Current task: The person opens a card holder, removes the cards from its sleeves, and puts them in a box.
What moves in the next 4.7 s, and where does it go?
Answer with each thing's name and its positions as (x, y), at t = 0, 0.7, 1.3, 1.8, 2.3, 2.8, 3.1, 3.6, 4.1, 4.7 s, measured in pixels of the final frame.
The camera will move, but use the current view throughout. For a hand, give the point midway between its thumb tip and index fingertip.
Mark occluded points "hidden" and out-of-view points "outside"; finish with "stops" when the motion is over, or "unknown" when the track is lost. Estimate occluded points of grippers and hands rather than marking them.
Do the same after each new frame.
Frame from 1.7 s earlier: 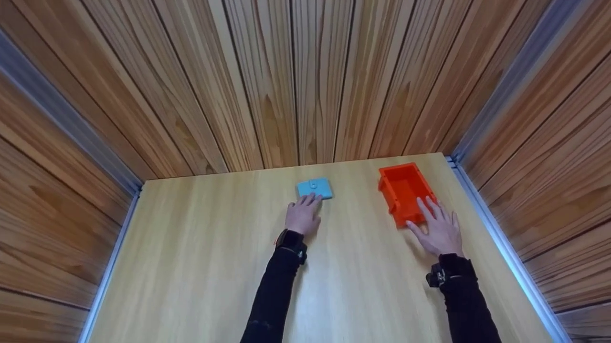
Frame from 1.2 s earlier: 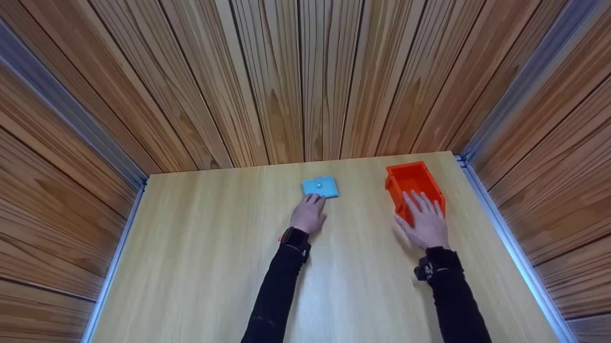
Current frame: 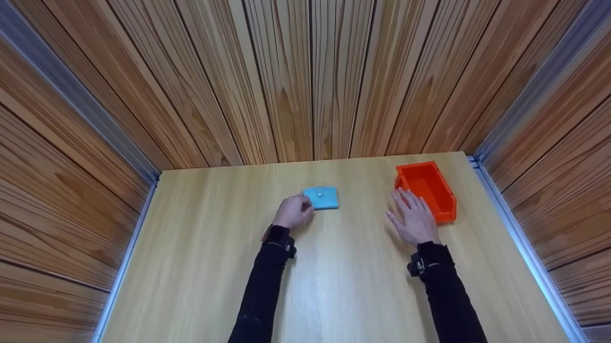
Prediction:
light blue card holder: (321, 198) (334, 205) (336, 223) (334, 225) (332, 225) (332, 225) (332, 225) (333, 223) (336, 222) (345, 219)
left hand: (319, 207) (343, 218) (338, 231) (335, 230) (335, 230) (334, 230) (334, 230) (336, 227) (342, 226) (355, 227)
right hand: (394, 204) (380, 207) (358, 219) (345, 223) (344, 226) (346, 226) (346, 226) (347, 226) (351, 224) (356, 223)

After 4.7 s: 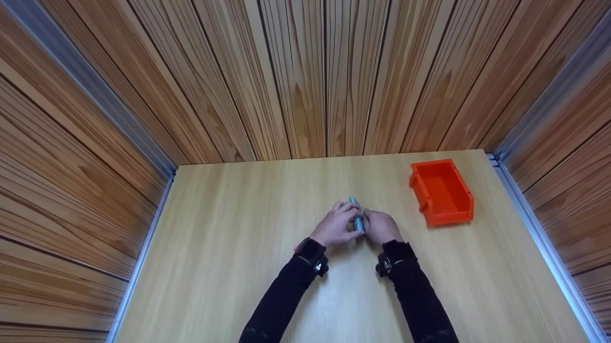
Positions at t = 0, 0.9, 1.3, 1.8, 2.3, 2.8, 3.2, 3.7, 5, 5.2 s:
light blue card holder: (357, 216) (355, 219) (356, 220) (351, 221) (347, 215) (351, 222) (343, 224) (338, 223) stops
left hand: (367, 224) (360, 230) (359, 232) (354, 232) (360, 237) (351, 228) (335, 228) (326, 229) stops
right hand: (368, 220) (381, 222) (383, 221) (383, 223) (384, 224) (384, 224) (385, 223) (383, 223) (359, 221) (359, 224)

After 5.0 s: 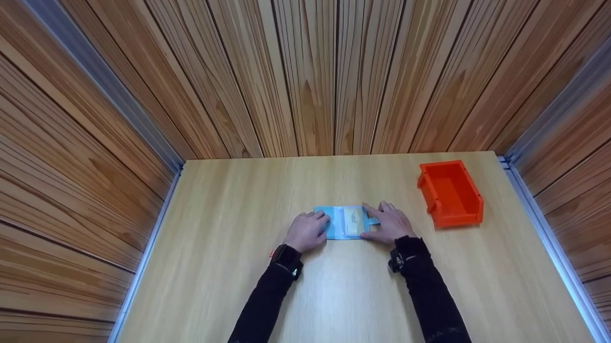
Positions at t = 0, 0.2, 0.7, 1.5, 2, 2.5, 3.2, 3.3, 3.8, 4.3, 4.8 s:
pale yellow card: (354, 222) (354, 222) (354, 222) (354, 222) (354, 221) (353, 221) (339, 221) (335, 220) (331, 222) (332, 212) (344, 208)
left hand: (330, 228) (331, 228) (347, 220) (346, 222) (349, 223) (349, 222) (333, 221) (331, 221) (325, 222) (328, 213) (339, 209)
right hand: (365, 221) (365, 223) (366, 223) (366, 224) (365, 224) (366, 224) (366, 224) (366, 225) (366, 224) (365, 212) (356, 209)

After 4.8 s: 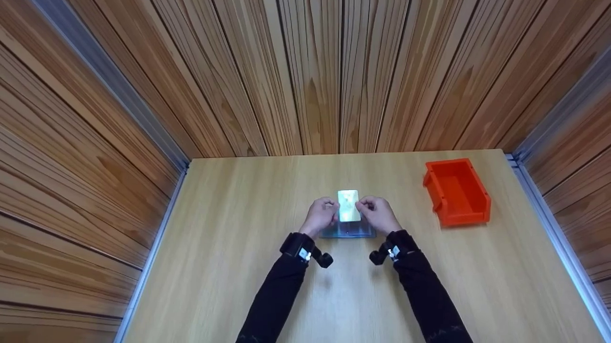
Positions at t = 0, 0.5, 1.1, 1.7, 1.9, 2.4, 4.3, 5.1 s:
pale yellow card: (348, 206) (356, 204) (413, 178) (473, 168) (472, 174) (466, 188) hidden (455, 200)
left hand: (343, 207) (336, 203) (338, 219) stops
right hand: (361, 207) (369, 204) (424, 179) (484, 172) (483, 179) (474, 195) unknown

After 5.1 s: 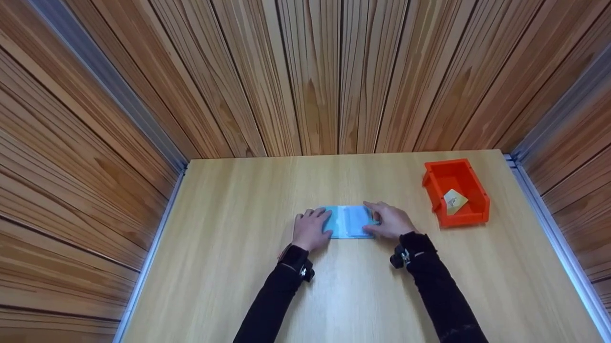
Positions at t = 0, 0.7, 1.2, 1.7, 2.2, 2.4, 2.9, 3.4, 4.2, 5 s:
left hand: (336, 221) (336, 221) (334, 220) (329, 209) (335, 221) (335, 221) (335, 221) (335, 220) (351, 219) (353, 223)
right hand: (368, 216) (364, 222) (362, 209) (347, 209) (344, 215) (352, 216) (370, 219) stops

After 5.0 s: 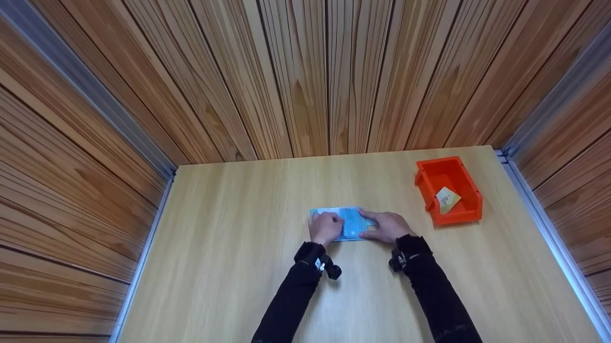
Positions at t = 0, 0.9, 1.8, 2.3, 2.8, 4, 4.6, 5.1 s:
bright blue card: (350, 223) (335, 222) (331, 215) (342, 215) (351, 208) (466, 183) (455, 194) (450, 201)
left hand: (346, 225) (331, 223) (327, 214) (336, 214) (330, 223) stops
right hand: (363, 223) (364, 224) (363, 212) (355, 216) (362, 208) (477, 186) (466, 198) (462, 206)

